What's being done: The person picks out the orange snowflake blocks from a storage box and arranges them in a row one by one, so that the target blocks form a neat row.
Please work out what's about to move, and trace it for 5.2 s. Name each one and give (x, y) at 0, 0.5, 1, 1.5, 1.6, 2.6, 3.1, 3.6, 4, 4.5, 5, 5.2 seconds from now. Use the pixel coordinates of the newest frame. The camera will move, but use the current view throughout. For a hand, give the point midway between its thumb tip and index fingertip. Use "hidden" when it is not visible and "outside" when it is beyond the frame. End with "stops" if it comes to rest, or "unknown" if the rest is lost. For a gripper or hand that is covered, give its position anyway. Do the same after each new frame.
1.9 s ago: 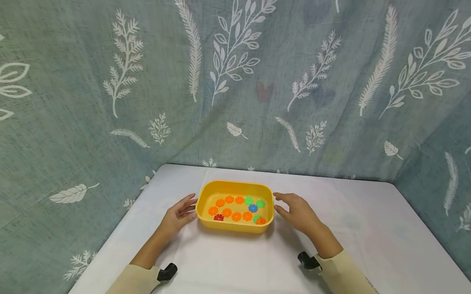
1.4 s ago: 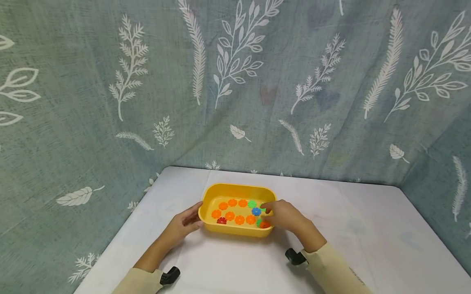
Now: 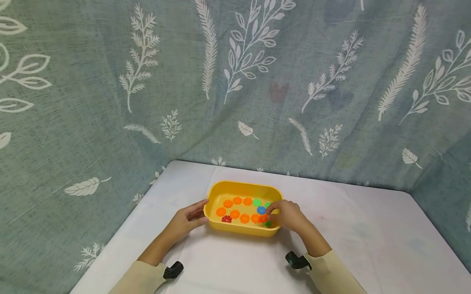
orange snowflake block: (264, 219) (280, 199) (292, 198) (297, 200) (299, 201) (297, 211) stops
right hand: (258, 216) (274, 199) (286, 198) (292, 200) (293, 200) (291, 207) (288, 198) (261, 192) (247, 197) (241, 209) (244, 217) (245, 218)

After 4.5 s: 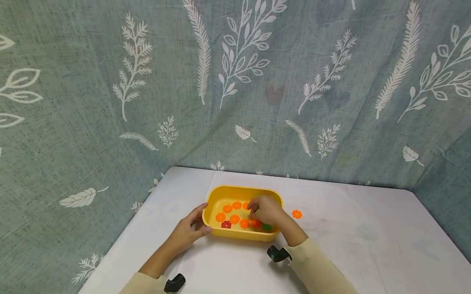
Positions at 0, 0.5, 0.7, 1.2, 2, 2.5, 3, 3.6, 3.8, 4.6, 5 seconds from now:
orange snowflake block: (256, 223) (255, 223) (255, 222) (256, 219) (253, 216) (251, 209) (258, 206) (268, 203) (274, 202) (292, 205) (300, 206)
right hand: (240, 214) (243, 222) (244, 222) (245, 222) (241, 215) (241, 209) (246, 205) (257, 200) (261, 199) (281, 202) (289, 203)

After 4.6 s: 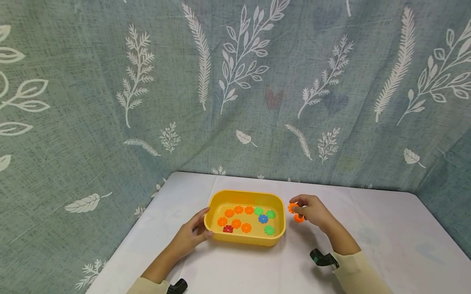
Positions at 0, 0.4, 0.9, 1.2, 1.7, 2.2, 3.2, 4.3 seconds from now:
orange snowflake block: (293, 208) (302, 209) (307, 215) (311, 217) stops
right hand: (282, 205) (290, 207) (297, 212) (300, 214) (300, 216) (299, 216) (285, 202) (238, 205)

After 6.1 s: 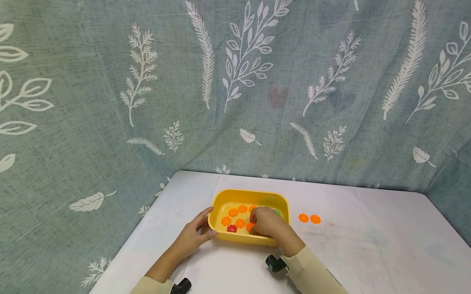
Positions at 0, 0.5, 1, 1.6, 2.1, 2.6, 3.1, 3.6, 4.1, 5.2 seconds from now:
orange snowflake block: (250, 227) (251, 224) (250, 216) (259, 212) (272, 204) (290, 199) (305, 201) (316, 206) (326, 214) (329, 219)
right hand: (242, 227) (242, 224) (240, 217) (251, 210) (263, 202) (282, 197) (296, 199) (307, 204) (316, 212) (320, 218)

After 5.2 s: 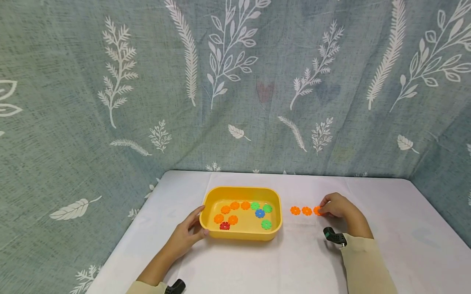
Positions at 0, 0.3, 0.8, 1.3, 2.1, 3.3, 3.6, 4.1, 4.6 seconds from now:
right hand: (311, 210) (311, 210) (311, 211) (306, 199) (270, 198) (220, 217) (222, 219) (226, 219) (226, 214)

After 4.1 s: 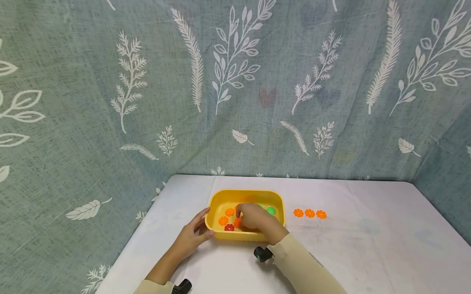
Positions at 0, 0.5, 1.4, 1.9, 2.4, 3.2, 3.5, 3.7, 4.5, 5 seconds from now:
orange snowflake block: (238, 222) (240, 217) (258, 207) (272, 205) (289, 205) (315, 209) (323, 212) (328, 212) (334, 214) (333, 214)
right hand: (231, 221) (231, 215) (248, 206) (263, 204) (279, 204) (305, 207) (315, 211) (319, 211) (325, 212) (324, 212)

